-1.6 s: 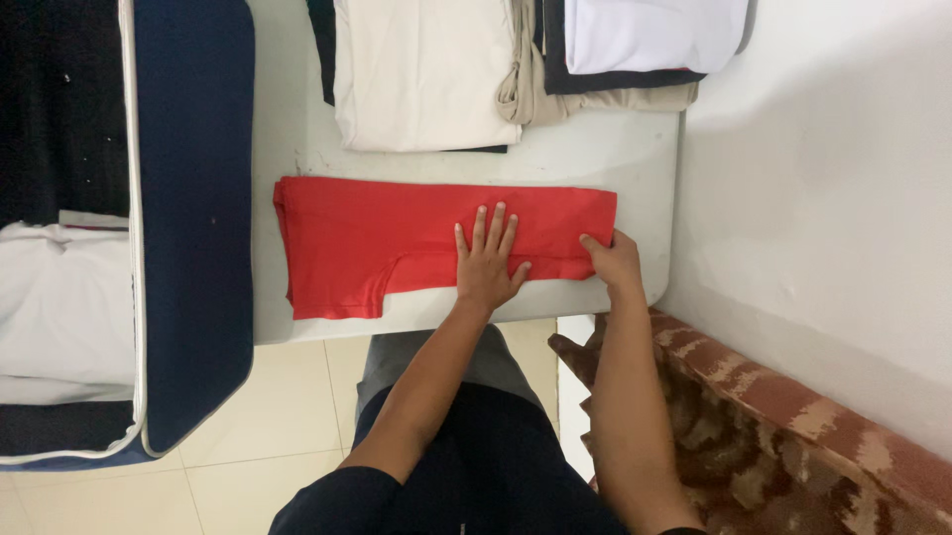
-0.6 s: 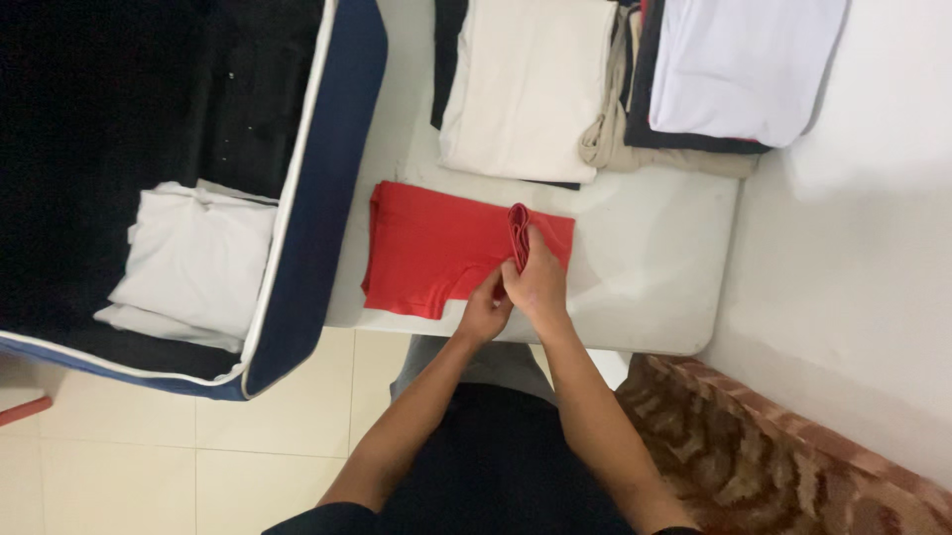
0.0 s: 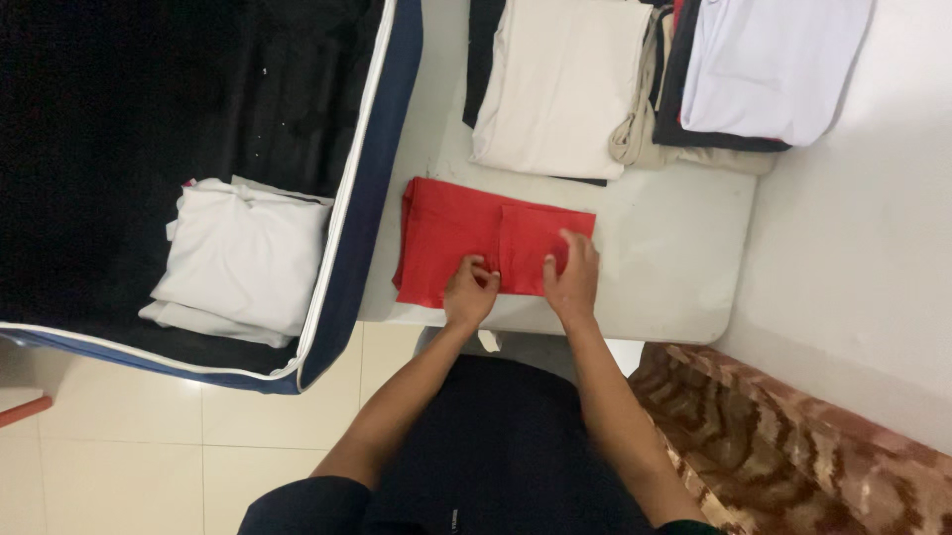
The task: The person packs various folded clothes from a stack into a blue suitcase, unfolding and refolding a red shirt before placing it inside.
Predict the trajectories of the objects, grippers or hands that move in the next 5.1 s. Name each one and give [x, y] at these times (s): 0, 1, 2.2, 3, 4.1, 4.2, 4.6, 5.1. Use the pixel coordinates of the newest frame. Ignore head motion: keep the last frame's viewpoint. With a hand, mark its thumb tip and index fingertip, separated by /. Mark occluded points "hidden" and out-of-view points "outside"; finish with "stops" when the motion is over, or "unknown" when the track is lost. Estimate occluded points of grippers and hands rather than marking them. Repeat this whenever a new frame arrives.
red T-shirt with white logo: [491, 245] [527, 255] [509, 253] [516, 252] [536, 260] [544, 268] [550, 281] [519, 262]
left hand: [496, 275]/[483, 261] [599, 279]/[589, 235] [469, 241]/[473, 240] [477, 239]/[464, 220] [487, 271]/[474, 250] [480, 271]/[460, 252] [550, 281]/[530, 233] [530, 261]/[503, 209]
right hand: [549, 258]/[564, 233] [606, 274]/[606, 267] [495, 242]/[524, 219] [548, 256]/[548, 247] [572, 290]/[572, 269] [576, 335]/[576, 311] [555, 371]/[539, 343] [549, 343]/[528, 324]

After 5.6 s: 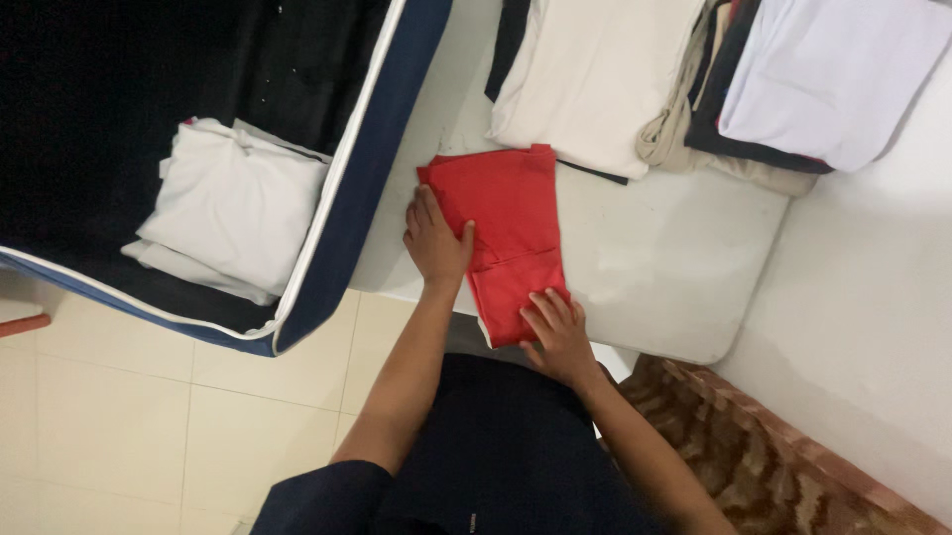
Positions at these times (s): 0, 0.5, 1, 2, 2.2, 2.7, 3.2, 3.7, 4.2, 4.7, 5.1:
red T-shirt with white logo: [506, 238] [503, 227] [502, 232] [496, 237] [505, 251] [506, 261] [528, 312] [519, 288] [504, 245] [495, 239] [495, 252]
left hand: [472, 220]/[420, 182] [436, 201]/[425, 199] [426, 206]/[436, 184] [473, 223]/[469, 178] [482, 267]/[472, 226] [491, 332]/[469, 328] [494, 411]/[512, 389] [487, 350]/[488, 337] [471, 233]/[458, 232] [487, 248]/[476, 223] [472, 255]/[460, 213]
right hand: [523, 342]/[523, 307] [435, 255]/[446, 210] [450, 213]/[454, 195] [507, 277]/[511, 253] [552, 301]/[569, 277] [548, 322]/[561, 323] [579, 381]/[573, 359] [575, 334]/[568, 322] [540, 215]/[545, 213] [507, 235]/[513, 209] [513, 245]/[536, 206]

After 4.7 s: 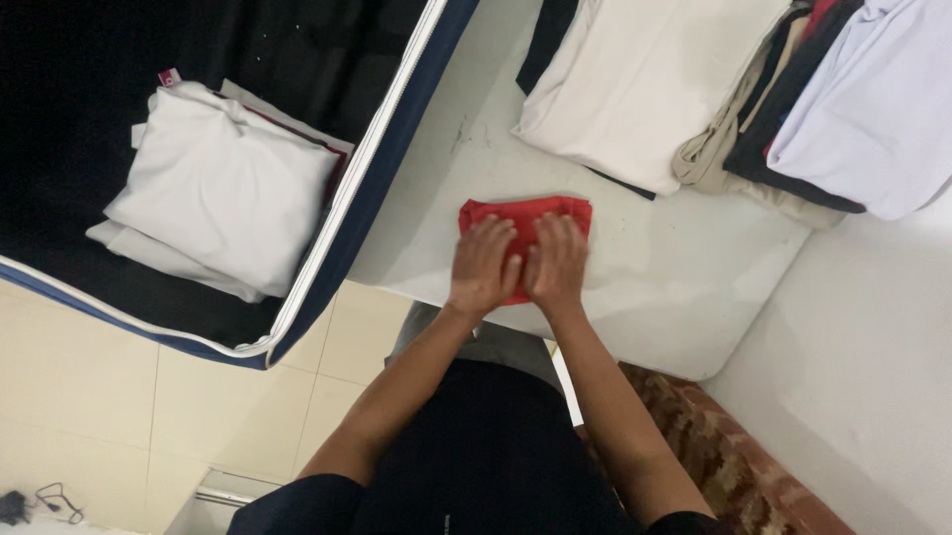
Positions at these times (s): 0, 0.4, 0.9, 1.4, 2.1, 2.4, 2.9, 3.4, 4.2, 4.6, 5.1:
red T-shirt with white logo: [522, 247] [519, 259] [540, 265] [556, 276] [588, 281] [593, 277] [581, 274] [578, 279] [575, 267] [583, 277] [566, 287]
left hand: [512, 256]/[503, 227] [493, 260]/[485, 212] [511, 251]/[486, 206] [523, 249]/[510, 228] [543, 264]/[508, 236] [562, 271]/[526, 247] [530, 254]/[522, 251] [536, 276]/[519, 252] [570, 283]/[571, 245] [562, 291]/[545, 249] [533, 291]/[497, 269]
right hand: [535, 244]/[546, 217] [539, 253]/[570, 214] [562, 270]/[599, 262] [587, 288]/[594, 266] [588, 321]/[616, 282] [624, 279]/[663, 257] [639, 248]/[640, 240] [620, 264]/[643, 237] [579, 274]/[596, 236] [615, 270]/[654, 237] [592, 288]/[599, 274]

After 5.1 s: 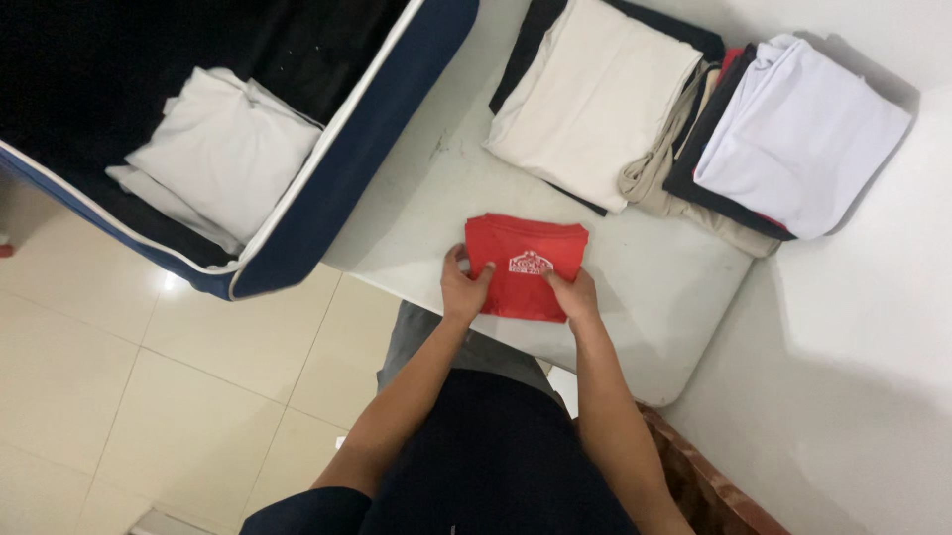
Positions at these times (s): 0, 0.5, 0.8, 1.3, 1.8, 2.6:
red T-shirt with white logo: [524, 267] [453, 207] [147, 65] [183, 130] [186, 139] [190, 139]
left hand: [492, 265]/[463, 245] [388, 214]/[382, 187] [44, 81]/[11, 47] [119, 149]/[65, 79] [198, 193]/[179, 91] [212, 198]/[188, 108]
right hand: [547, 271]/[557, 263] [489, 213]/[492, 183] [210, 57]/[201, 10] [217, 114]/[227, 92] [189, 96]/[182, 42] [174, 108]/[160, 59]

